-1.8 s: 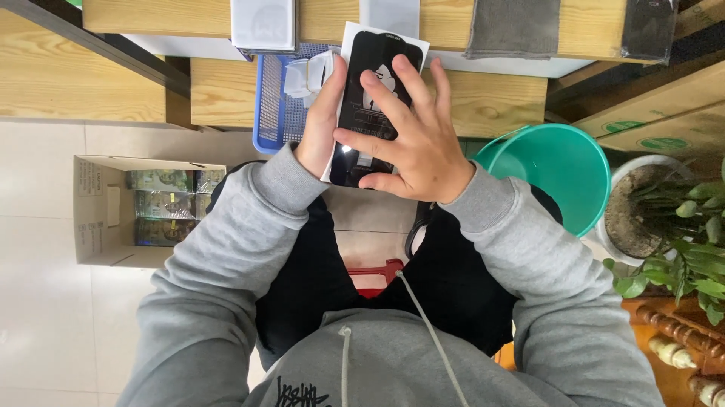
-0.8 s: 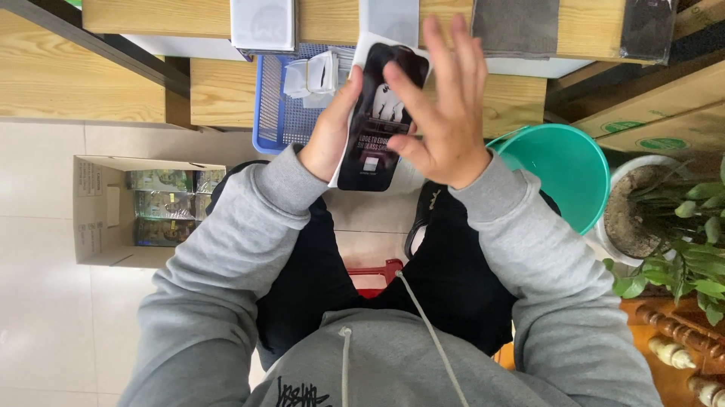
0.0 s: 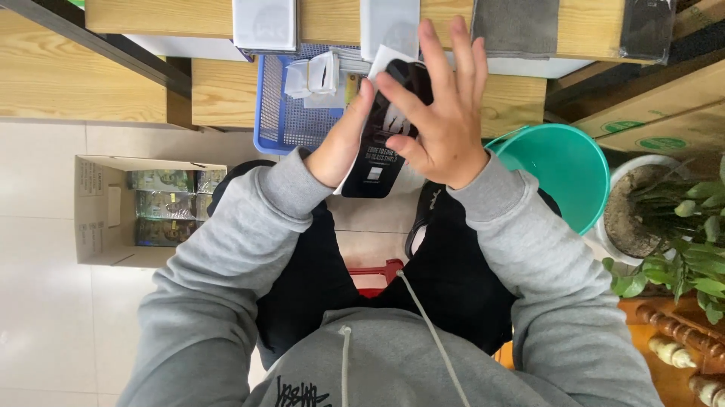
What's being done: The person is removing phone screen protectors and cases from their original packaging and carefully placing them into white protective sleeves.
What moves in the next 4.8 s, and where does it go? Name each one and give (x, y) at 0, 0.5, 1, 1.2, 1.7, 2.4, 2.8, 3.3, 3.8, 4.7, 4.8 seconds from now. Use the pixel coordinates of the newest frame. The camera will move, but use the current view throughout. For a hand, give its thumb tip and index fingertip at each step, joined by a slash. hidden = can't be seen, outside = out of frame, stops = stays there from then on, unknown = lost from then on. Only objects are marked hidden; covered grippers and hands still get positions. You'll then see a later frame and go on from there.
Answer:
black glass screen protector with gorilla print: (385, 130) (386, 122) (382, 112) (379, 113) (327, 75) (327, 69) (324, 66) (310, 67) (325, 68) (388, 123) (390, 123)
white protective sleeve: (372, 85) (354, 90) (342, 73) (339, 73) (298, 91) (305, 101) (308, 113) (318, 137) (311, 113) (363, 109) (369, 105)
left hand: (369, 77)/(413, 54) (364, 85)/(418, 88) (344, 69)/(414, 78) (341, 61)/(406, 76) (277, 32)/(360, 28) (267, 29)/(339, 22) (261, 26)/(342, 29) (250, 29)/(325, 21) (267, 26)/(345, 36) (374, 94)/(398, 45) (383, 106)/(403, 48)
right hand: (393, 148)/(376, 78) (423, 115)/(422, 40) (427, 124)/(429, 38) (425, 131)/(426, 43) (403, 172)/(368, 106) (372, 202)/(336, 146) (384, 191)/(351, 135) (396, 179)/(369, 112) (387, 193)/(351, 136) (408, 160)/(370, 110) (416, 156)/(378, 100)

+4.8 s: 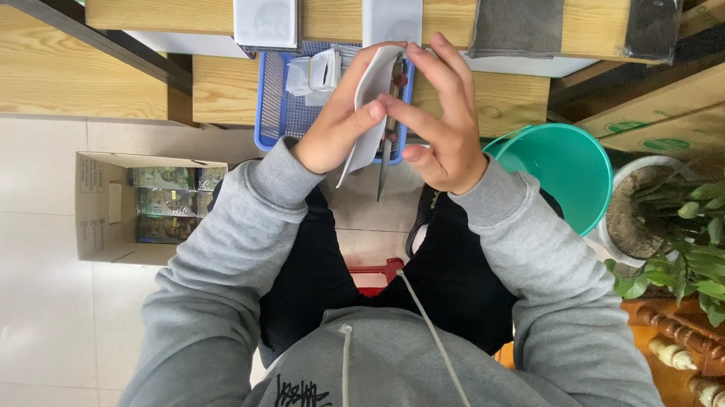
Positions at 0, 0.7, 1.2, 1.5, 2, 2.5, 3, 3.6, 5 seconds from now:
black glass screen protector with gorilla print: (390, 122) (392, 112) (400, 110) (401, 113) (445, 110) (445, 112) (445, 109) (445, 108) (459, 94)
white protective sleeve: (368, 104) (378, 99) (385, 95) (379, 99) (366, 84) (366, 85) (366, 83) (368, 83) (375, 88)
left hand: (382, 105)/(404, 46) (417, 133)/(397, 40) (419, 144)/(400, 44) (414, 143)/(398, 41) (385, 85)/(373, 27) (382, 84)/(373, 27) (373, 76)/(376, 30) (369, 74)/(376, 32) (374, 72)/(371, 82)
right hand: (416, 156)/(378, 99) (417, 117)/(411, 51) (407, 117)/(411, 51) (416, 114)/(416, 51) (505, 54)/(433, 28) (503, 64)/(429, 34) (503, 61)/(435, 33) (505, 50)/(437, 31) (507, 72)/(492, 5)

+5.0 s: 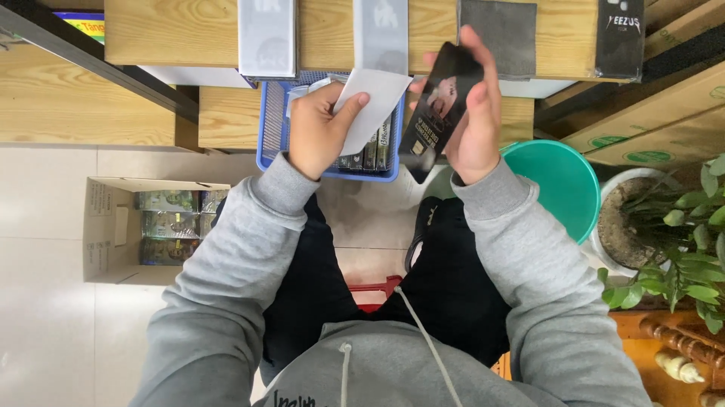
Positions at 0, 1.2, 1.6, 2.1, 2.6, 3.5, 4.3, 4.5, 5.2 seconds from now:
black glass screen protector with gorilla print: (439, 112) (405, 95) (387, 111) hidden hidden hidden hidden hidden hidden
white protective sleeve: (366, 109) (381, 111) (378, 128) (368, 121) (352, 117) (394, 140) (347, 105) (343, 101) (264, 19)
left hand: (364, 95)/(362, 104) (384, 117)/(379, 118) (387, 111)/(382, 110) (368, 89)/(364, 94) (302, 53)/(318, 51) (389, 112)/(381, 128) (314, 42)/(313, 76) (303, 38)/(307, 73) (249, 24)/outside
right hand: (478, 91)/(464, 35) (430, 86)/(439, 49) (396, 111)/(398, 78) (369, 138)/(369, 119) (358, 166)/(358, 181) (422, 89)/(415, 114) (358, 147)/(364, 172) (362, 142)/(370, 170) (370, 138)/(373, 145)

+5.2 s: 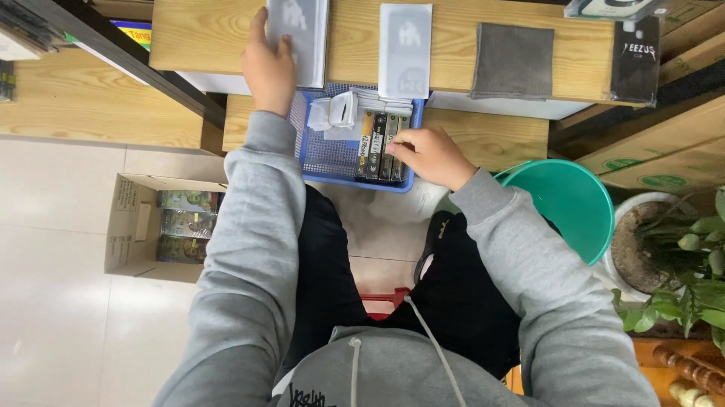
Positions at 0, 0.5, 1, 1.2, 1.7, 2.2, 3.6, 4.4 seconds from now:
white protective sleeve: (297, 34) (300, 34) (300, 49) stops
left hand: (282, 38)/(263, 10) (287, 44)/(282, 27) (380, 93)/(383, 71) (370, 89)/(373, 70) (391, 98)/(378, 71) (389, 101)/(384, 69) (398, 114)/(391, 80) (388, 107)/(384, 86)
right hand: (389, 147)/(391, 154) (392, 152)/(392, 151) (429, 91)/(430, 99) (434, 89)/(438, 94) (419, 100)/(433, 96) (413, 83)/(425, 77) (415, 87)/(416, 85) (409, 91)/(411, 94)

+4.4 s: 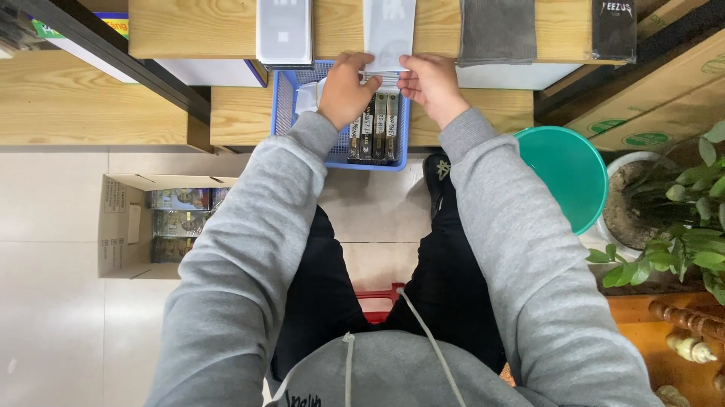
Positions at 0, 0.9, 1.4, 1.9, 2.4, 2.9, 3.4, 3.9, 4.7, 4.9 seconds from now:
white protective sleeve: (389, 27) (386, 94) (391, 101) (431, 161) (434, 128) (439, 84) (431, 84) (432, 68) (432, 94) (432, 88)
black glass screen protector with gorilla print: hidden hidden (394, 25) (427, 68) (432, 55) (435, 66) (433, 79) (433, 76) (431, 85) (438, 72)
left hand: (378, 78)/(372, 57) (354, 53)/(424, 70) (360, 75)/(422, 87) (401, 117)/(436, 124) (400, 111)/(467, 113) (419, 117)/(469, 124) (410, 129)/(460, 154) (408, 134)/(458, 156) (426, 149)/(456, 151) (425, 140)/(457, 151)
right hand: (399, 58)/(400, 62) (371, 144)/(367, 153) (375, 137)/(365, 113) (466, 84)/(408, 51) (480, 51)/(411, 36) (474, 54)/(423, 28) (478, 73)/(413, 45) (482, 75)/(420, 47) (438, 85)/(442, 87) (446, 54)/(451, 64)

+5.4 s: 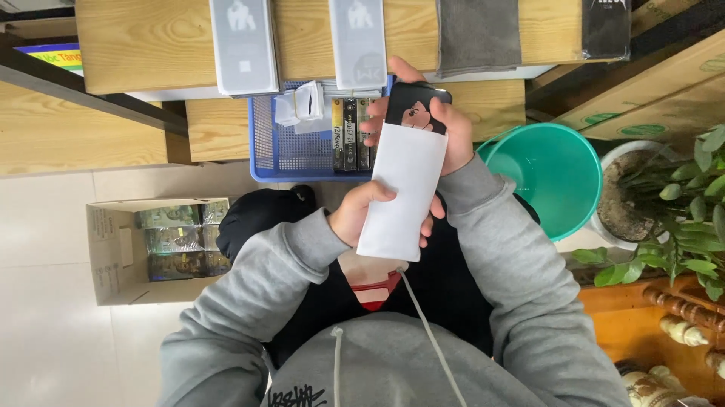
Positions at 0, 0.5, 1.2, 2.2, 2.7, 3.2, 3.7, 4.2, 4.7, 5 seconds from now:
white protective sleeve: (401, 192) (395, 185) (342, 133) (372, 152) (372, 160) (368, 169) (341, 99) (325, 85) (280, 56) (291, 57)
black glass screen protector with gorilla print: (416, 111) (456, 89) (459, 89) (407, 108) (407, 115) (401, 134) (378, 123) (367, 122) (332, 94) (341, 100)
left hand: (393, 196)/(436, 200) (389, 196)/(419, 202) (342, 135)/(343, 127) (380, 102)/(413, 102) (379, 103)/(434, 115) (371, 104)/(434, 133) (344, 93)/(409, 114) (334, 92)/(378, 76) (286, 70)/(356, 69) (295, 72)/(367, 70)
right hand: (435, 102)/(391, 61) (511, 40)/(471, 24) (505, 39)/(470, 37) (452, 37)/(398, 39) (460, 37)/(405, 31) (442, 62)/(395, 57) (412, 93)/(398, 42) (396, 116)/(369, 66) (358, 202)/(324, 156) (357, 204)/(323, 161)

